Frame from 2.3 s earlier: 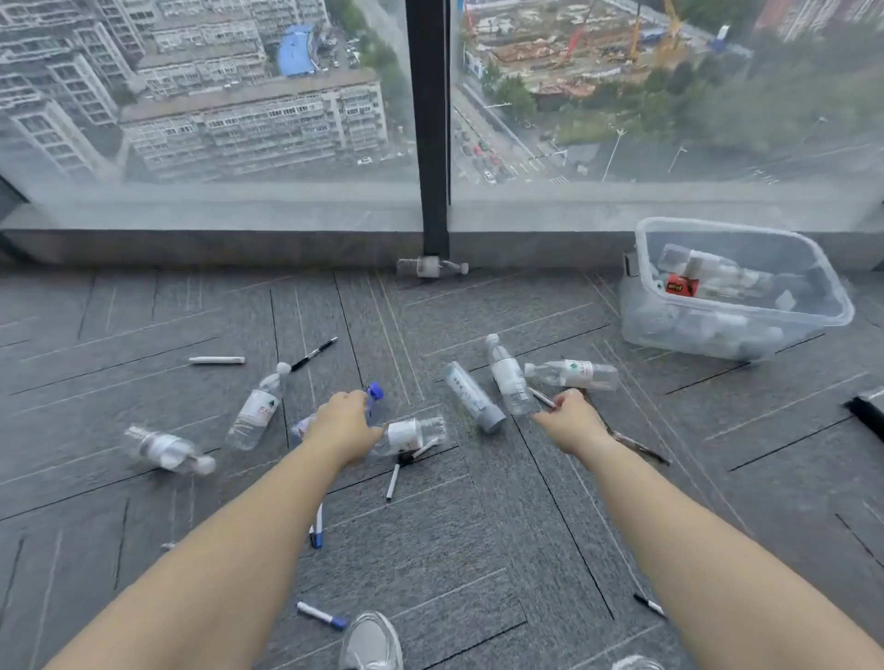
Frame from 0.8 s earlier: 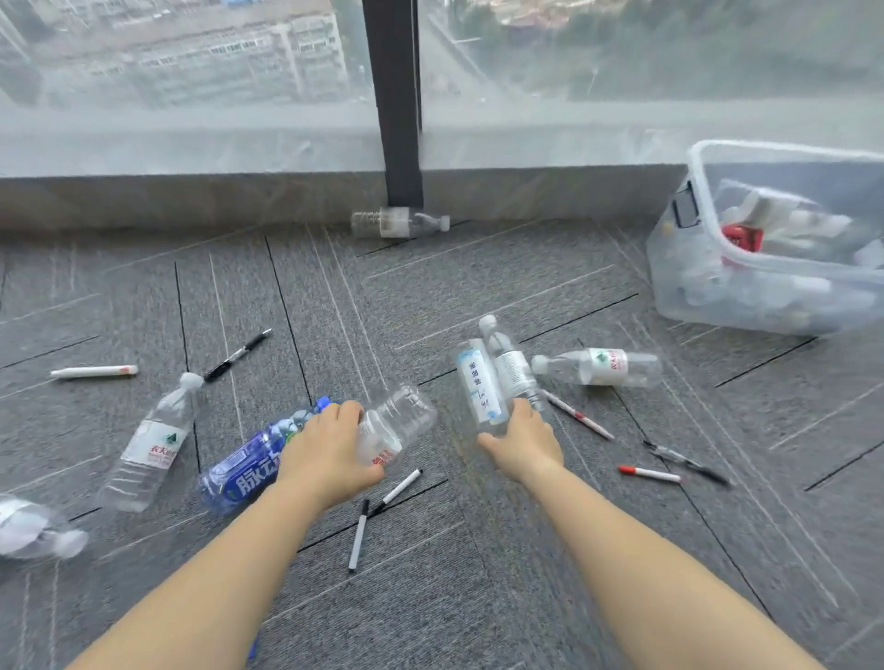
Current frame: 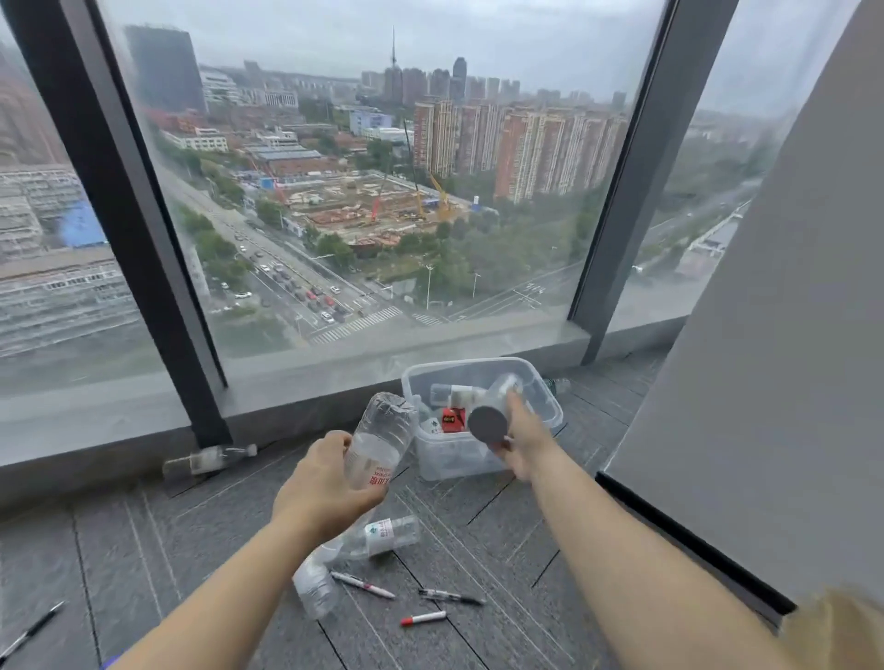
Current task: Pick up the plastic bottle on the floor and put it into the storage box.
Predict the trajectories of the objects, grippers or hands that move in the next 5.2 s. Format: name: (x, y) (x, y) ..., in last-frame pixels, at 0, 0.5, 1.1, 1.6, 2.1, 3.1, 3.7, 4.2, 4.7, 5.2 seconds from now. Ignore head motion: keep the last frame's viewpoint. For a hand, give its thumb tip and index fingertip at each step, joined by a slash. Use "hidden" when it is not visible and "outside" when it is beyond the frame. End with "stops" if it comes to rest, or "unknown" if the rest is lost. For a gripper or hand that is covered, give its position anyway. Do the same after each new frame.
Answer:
clear bottle with red and white label: (377, 445) (390, 438) (525, 309) (507, 390) hidden hidden hidden hidden hidden hidden
blue-label bottle with blue cap: outside outside outside outside outside outside outside (124, 626) (216, 546) (465, 386)
clear water bottle with white cap: (314, 583) (314, 583) (314, 583) (314, 583) (314, 583) (314, 583) (305, 564) (315, 542) (470, 487) (581, 456)
left hand: (386, 484)/(358, 448) (407, 465)/(377, 430) (529, 345)/(501, 285) (392, 509)/(357, 463) (170, 622)/(130, 578) outside outside (151, 641)/(120, 638) (265, 588)/(226, 544) (466, 413)/(433, 377)
right hand: (499, 397)/(490, 414) (532, 453)/(539, 460) (664, 503)/(673, 500) (602, 518)/(613, 512) (444, 559)/(461, 547) (182, 660)/(214, 627) (285, 596)/(319, 554) (292, 577)/(333, 545) (433, 542)/(494, 505) (568, 482)/(604, 464)

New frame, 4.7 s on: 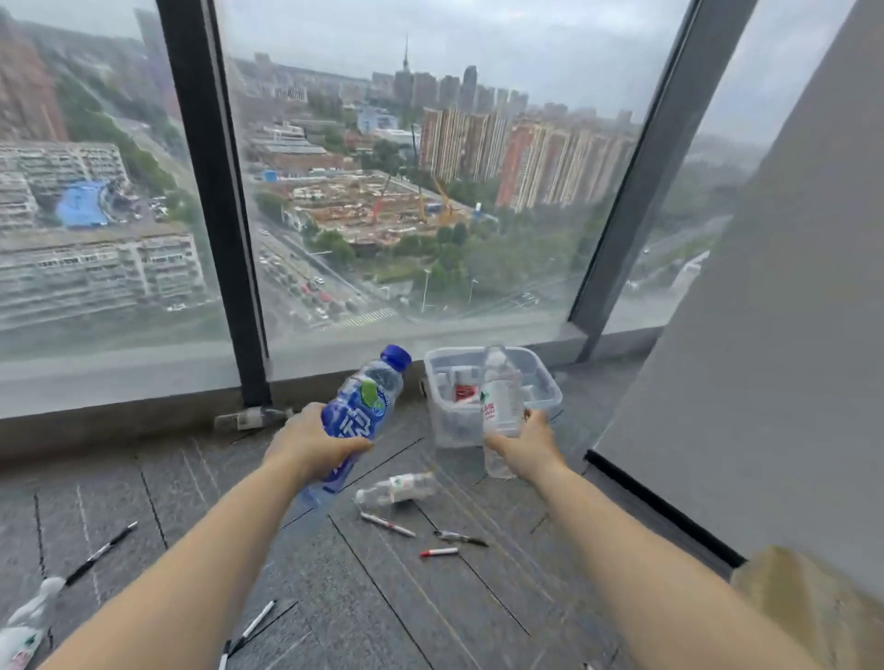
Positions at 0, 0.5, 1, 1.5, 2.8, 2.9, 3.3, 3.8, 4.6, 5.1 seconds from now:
blue-label bottle with blue cap: (354, 416) (473, 357) (500, 374) stops
clear water bottle with white cap: (501, 410) (578, 405) (570, 389) (528, 327) hidden hidden hidden hidden hidden hidden
clear water bottle with white cap: (25, 633) (25, 633) (25, 633) (25, 633) (25, 633) (25, 633) (25, 633) (14, 643) outside outside
clear water bottle with white label: outside outside outside outside outside outside outside outside outside (63, 542)
left hand: (379, 449)/(342, 428) (497, 364)/(471, 337) (477, 375)/(451, 351) (424, 357)/(396, 342) outside outside outside (22, 665)/outside outside outside
right hand: (482, 435)/(520, 420) (569, 416)/(595, 410) (561, 394)/(585, 394) (534, 310)/(548, 332) (169, 504)/(182, 507) (146, 524)/(161, 522) (148, 523)/(165, 514) (124, 548)/(140, 536) outside (82, 528)/(102, 522)

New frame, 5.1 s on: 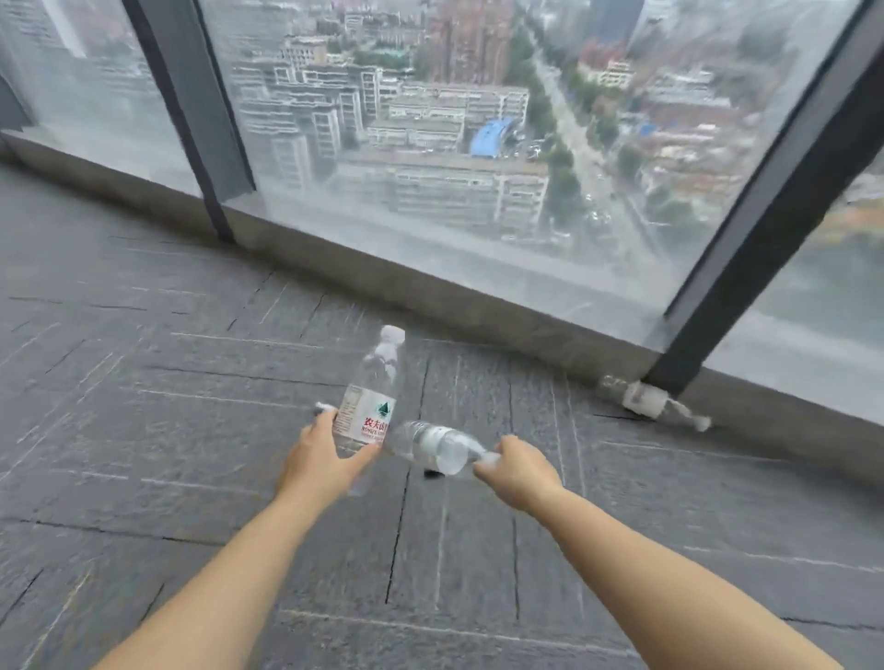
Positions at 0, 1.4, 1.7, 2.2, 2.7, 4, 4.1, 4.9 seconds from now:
clear water bottle with white cap: (366, 407) outside outside hidden hidden hidden hidden hidden
clear water bottle with white label: (439, 448) outside outside outside stops
clear water bottle with white cap: outside outside outside outside outside outside outside (880, 505)
left hand: (372, 448)/(340, 422) outside outside outside outside (756, 503)/(716, 452) (795, 484)/(752, 434) (666, 415)/(657, 390)

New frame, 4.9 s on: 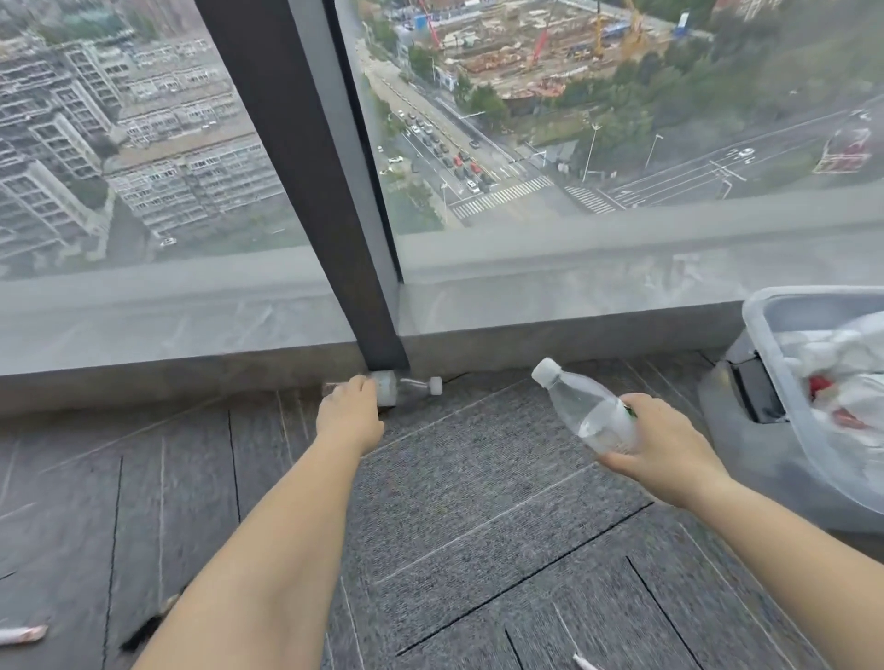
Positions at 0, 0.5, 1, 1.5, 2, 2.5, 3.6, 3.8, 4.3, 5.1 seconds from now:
clear water bottle with white cap: (597, 413) (598, 441) (825, 335) outside stops
clear water bottle with white label: (385, 388) (394, 411) (563, 321) (764, 282) outside outside stops
left hand: (382, 417)/(371, 387) (393, 431)/(389, 393) (586, 358)/(565, 312) (866, 332)/(808, 258) outside outside outside outside outside outside
right hand: (590, 448)/(611, 415) (590, 462)/(605, 430) outside outside outside outside outside outside outside outside

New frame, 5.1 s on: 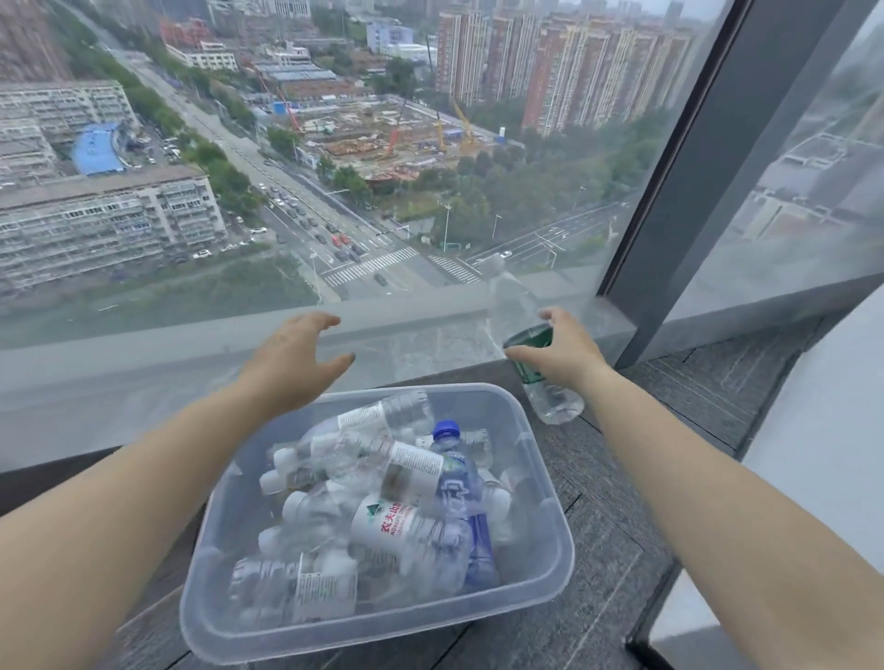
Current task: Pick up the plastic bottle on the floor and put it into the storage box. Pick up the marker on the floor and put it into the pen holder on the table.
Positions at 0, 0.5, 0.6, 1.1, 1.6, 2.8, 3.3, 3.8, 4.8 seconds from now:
clear bottle with green label: (533, 352) (508, 478) (504, 476) (504, 476) (504, 476) (504, 476) (504, 476) hidden hidden
left hand: (352, 353)/(337, 314) (264, 380)/(254, 328) (255, 387)/(248, 336) outside unknown
right hand: (507, 350)/(541, 315) (465, 446)/(507, 408) (474, 435)/(517, 404) (323, 459)/(399, 416) unknown

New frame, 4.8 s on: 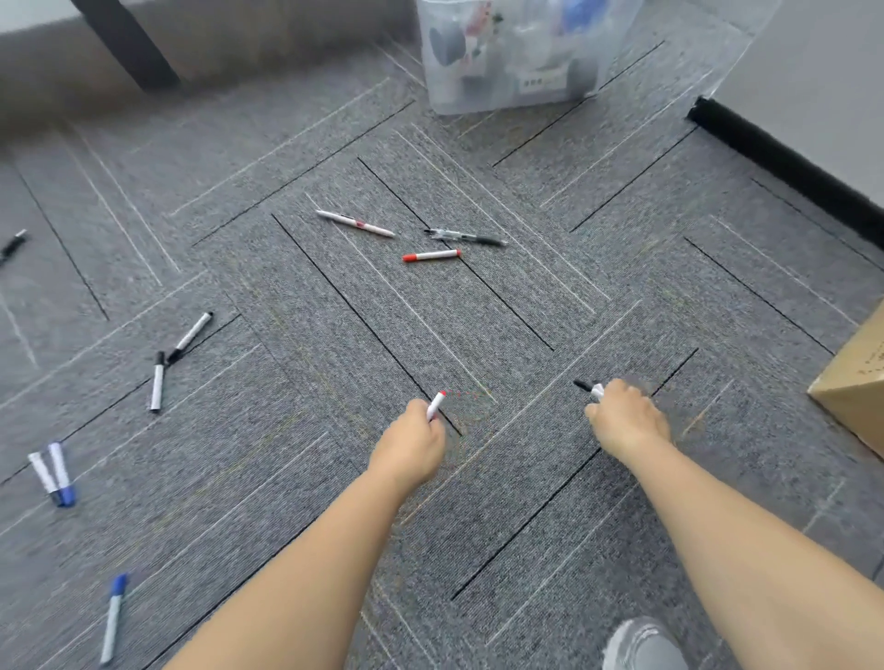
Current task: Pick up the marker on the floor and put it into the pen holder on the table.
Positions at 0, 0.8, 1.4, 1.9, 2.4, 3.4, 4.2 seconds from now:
white marker with red cap: (435, 405) outside outside outside outside outside outside
white marker with black cap: (591, 390) outside outside (116, 579) (65, 541) (57, 454) (48, 435)
white marker with black cap: (601, 394) hidden hidden hidden (56, 550) hidden hidden
white marker with blue cap: (113, 617) (113, 617) (113, 617) (113, 617) (79, 592) (55, 460) (46, 443)
left hand: (433, 416)/(429, 424) outside outside outside outside outside outside
right hand: (598, 402)/(611, 400) outside outside/(4, 660) (103, 606)/(133, 600) (59, 565)/(84, 565) (56, 470)/(82, 466) (51, 456)/(66, 458)

